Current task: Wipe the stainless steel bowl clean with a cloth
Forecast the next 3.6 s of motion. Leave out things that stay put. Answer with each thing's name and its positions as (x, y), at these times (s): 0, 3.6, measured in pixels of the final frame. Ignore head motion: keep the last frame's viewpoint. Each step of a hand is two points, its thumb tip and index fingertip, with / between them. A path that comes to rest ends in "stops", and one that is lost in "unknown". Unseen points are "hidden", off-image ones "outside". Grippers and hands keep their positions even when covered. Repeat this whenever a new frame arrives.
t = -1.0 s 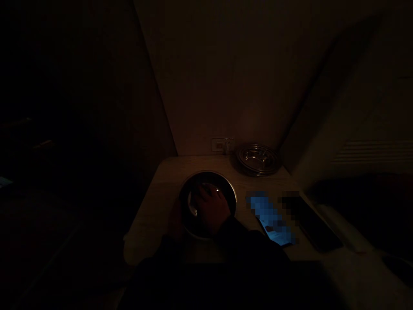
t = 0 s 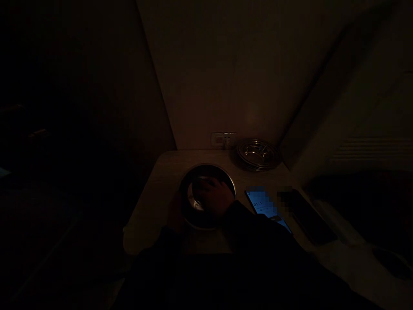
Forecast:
right hand: (202, 201)/(195, 199) (203, 193)/(198, 188)

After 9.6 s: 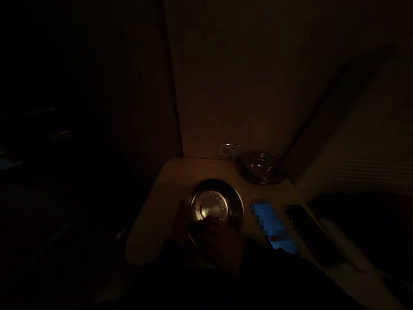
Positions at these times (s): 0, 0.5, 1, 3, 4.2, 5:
dark blue-green cloth: (197, 232) (221, 222) (215, 215) hidden (200, 236) (214, 243)
right hand: (204, 239)/(196, 230) (222, 223)/(219, 223) (213, 208)/(210, 210) unknown

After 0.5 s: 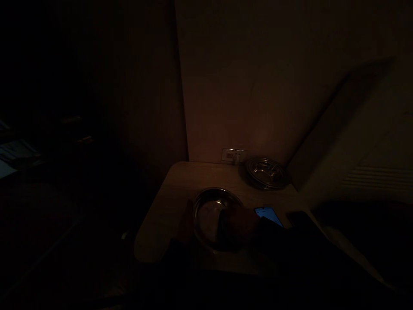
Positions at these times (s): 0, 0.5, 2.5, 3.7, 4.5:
dark blue-green cloth: (225, 226) (218, 219) hidden (204, 239) (218, 247)
left hand: (190, 198)/(205, 204) (201, 202)/(204, 198) (197, 203)/(203, 209) (205, 198)/(208, 197) (199, 205)/(199, 197)
right hand: (225, 227)/(223, 227) (216, 212)/(214, 214) unknown

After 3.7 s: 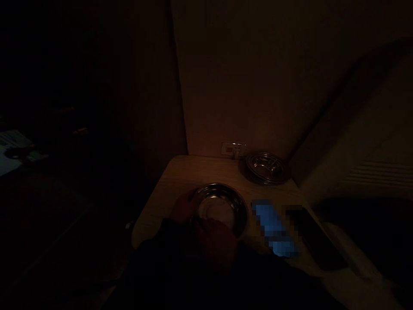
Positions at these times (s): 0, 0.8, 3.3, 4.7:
stainless steel bowl: (219, 213) (216, 215) (222, 222) (219, 225)
dark blue-green cloth: (199, 231) (212, 239) hidden (206, 225)
left hand: (201, 191)/(204, 190) (195, 198)/(195, 191) (200, 199)/(204, 194) (198, 200)/(202, 195)
right hand: (203, 231)/(197, 226) (212, 243)/(204, 234) unknown

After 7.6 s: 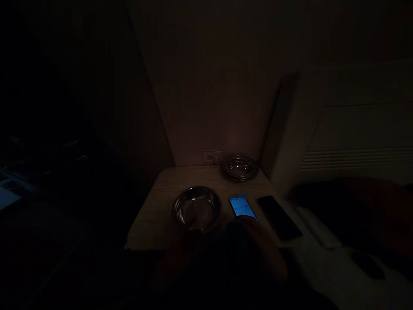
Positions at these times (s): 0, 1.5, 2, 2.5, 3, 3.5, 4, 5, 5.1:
stainless steel bowl: (196, 210) (195, 206) (179, 176) (180, 164) (196, 164) stops
dark blue-green cloth: (231, 244) (233, 227) (210, 190) (210, 175) (204, 178) (197, 179) (189, 181) stops
left hand: (203, 243)/(196, 218) (191, 232)/(201, 225) (164, 167)/(166, 170) (168, 163)/(174, 164) (183, 162)/(189, 162) (185, 170)/(191, 168) (185, 170)/(192, 170) stops
right hand: (243, 222)/(233, 218) (241, 207)/(240, 200) (218, 173)/(217, 171) (219, 161)/(221, 158) (213, 164)/(214, 161) (203, 169)/(205, 164) (196, 181)/(193, 168) (192, 178)/(185, 170) (192, 176)/(186, 169)

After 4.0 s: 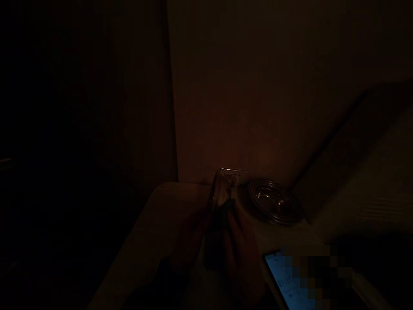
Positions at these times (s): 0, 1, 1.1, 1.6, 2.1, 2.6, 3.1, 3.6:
stainless steel bowl: (221, 198) (226, 202) (226, 200) (225, 203) (213, 201) (216, 202) (222, 201) (211, 198)
dark blue-green cloth: (218, 232) (223, 245) (223, 237) (215, 241) (211, 237) (218, 233) (216, 240) (209, 234)
left hand: (212, 210)/(217, 204) (211, 218)/(219, 212) (211, 217)/(219, 212) (206, 216)/(211, 211) (205, 216)/(209, 209) (210, 219)/(215, 211) (207, 216)/(213, 209) (200, 215)/(205, 208)
right hand: (227, 231)/(226, 208) (225, 230)/(213, 213) (225, 225)/(215, 209) (217, 235)/(210, 215) (217, 235)/(208, 220) (224, 226)/(215, 209) (221, 234)/(209, 216) (214, 235)/(205, 220)

